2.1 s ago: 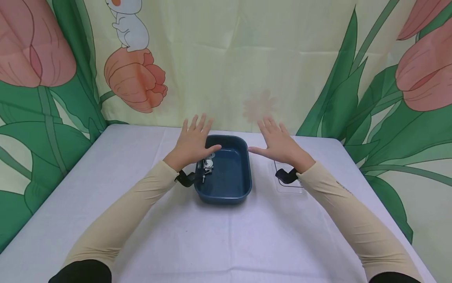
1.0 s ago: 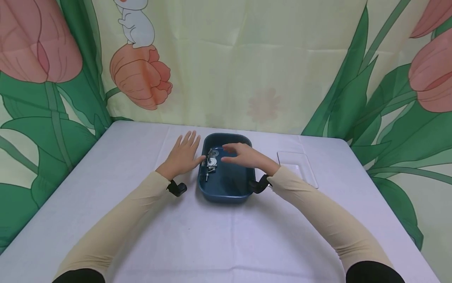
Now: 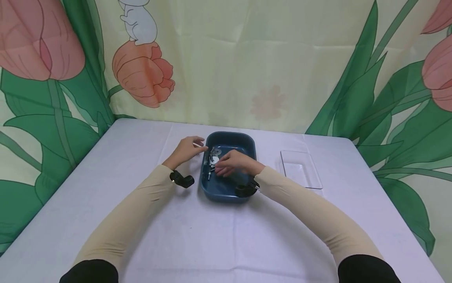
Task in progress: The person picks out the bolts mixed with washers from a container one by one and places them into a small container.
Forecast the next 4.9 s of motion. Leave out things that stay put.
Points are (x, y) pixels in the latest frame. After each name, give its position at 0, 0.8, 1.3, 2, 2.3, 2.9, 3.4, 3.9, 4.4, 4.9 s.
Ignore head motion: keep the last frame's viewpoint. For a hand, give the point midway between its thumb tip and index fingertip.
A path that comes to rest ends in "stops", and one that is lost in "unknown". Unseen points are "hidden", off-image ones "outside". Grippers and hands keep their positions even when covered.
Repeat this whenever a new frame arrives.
small silver bolt: (209, 175) (209, 175) (208, 175) (206, 171) (206, 168) (206, 164) (209, 155) (220, 149) (236, 145) (254, 142)
left hand: (208, 144) (205, 154) stops
right hand: (217, 167) (214, 171) (211, 173) (209, 169) (208, 165) (209, 163) (214, 156) (223, 150) (240, 146) (259, 141)

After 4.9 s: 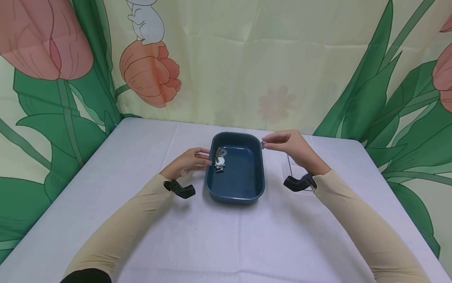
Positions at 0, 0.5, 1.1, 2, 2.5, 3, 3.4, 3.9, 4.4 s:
small silver bolt: (263, 145) (290, 145) (314, 148) (315, 155) (314, 156) (294, 175) stops
right hand: (266, 143) (294, 144) (317, 147) (321, 154) (318, 156) (320, 154) (319, 154) (315, 151) (289, 144)

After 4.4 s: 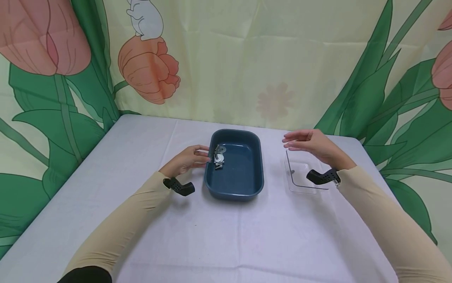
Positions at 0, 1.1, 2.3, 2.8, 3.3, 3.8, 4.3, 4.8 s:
small silver bolt: (218, 167) (218, 167) (218, 167) (215, 170) (215, 168) (214, 165) (214, 163) (220, 158)
right hand: (288, 141) (226, 161) (220, 169) (216, 168) (214, 169) (214, 168) (215, 163) (222, 157)

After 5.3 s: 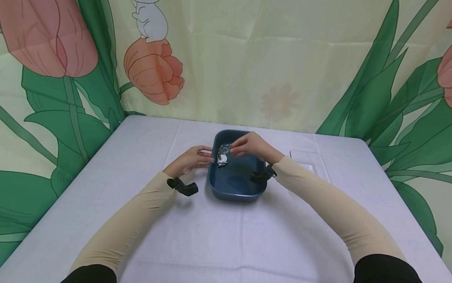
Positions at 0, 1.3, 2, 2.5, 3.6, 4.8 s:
small silver bolt: (230, 150) (261, 142) (286, 137) (302, 136) (318, 145) (319, 155)
right hand: (233, 151) (264, 142) (289, 138) (305, 139) (320, 147) (322, 159)

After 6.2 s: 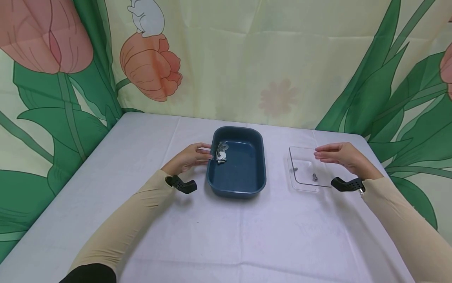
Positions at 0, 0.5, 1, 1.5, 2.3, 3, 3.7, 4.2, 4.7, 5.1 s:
right hand: (321, 152) (313, 147) (299, 139) (279, 132) (244, 140) (224, 145) (222, 150) stops

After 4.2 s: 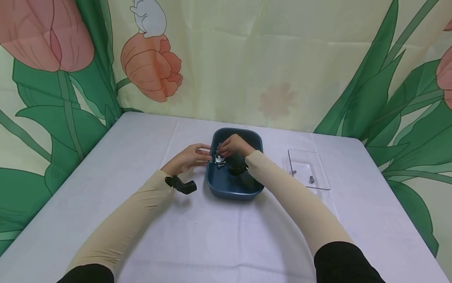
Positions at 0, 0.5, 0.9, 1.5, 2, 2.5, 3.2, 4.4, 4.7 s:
small silver bolt: hidden hidden hidden (215, 156) (215, 154) (216, 147) (229, 135) (286, 130) (299, 132)
right hand: (221, 151) (222, 149) (221, 150) (218, 152) (217, 151) (219, 147) (232, 134) (289, 127) (303, 130)

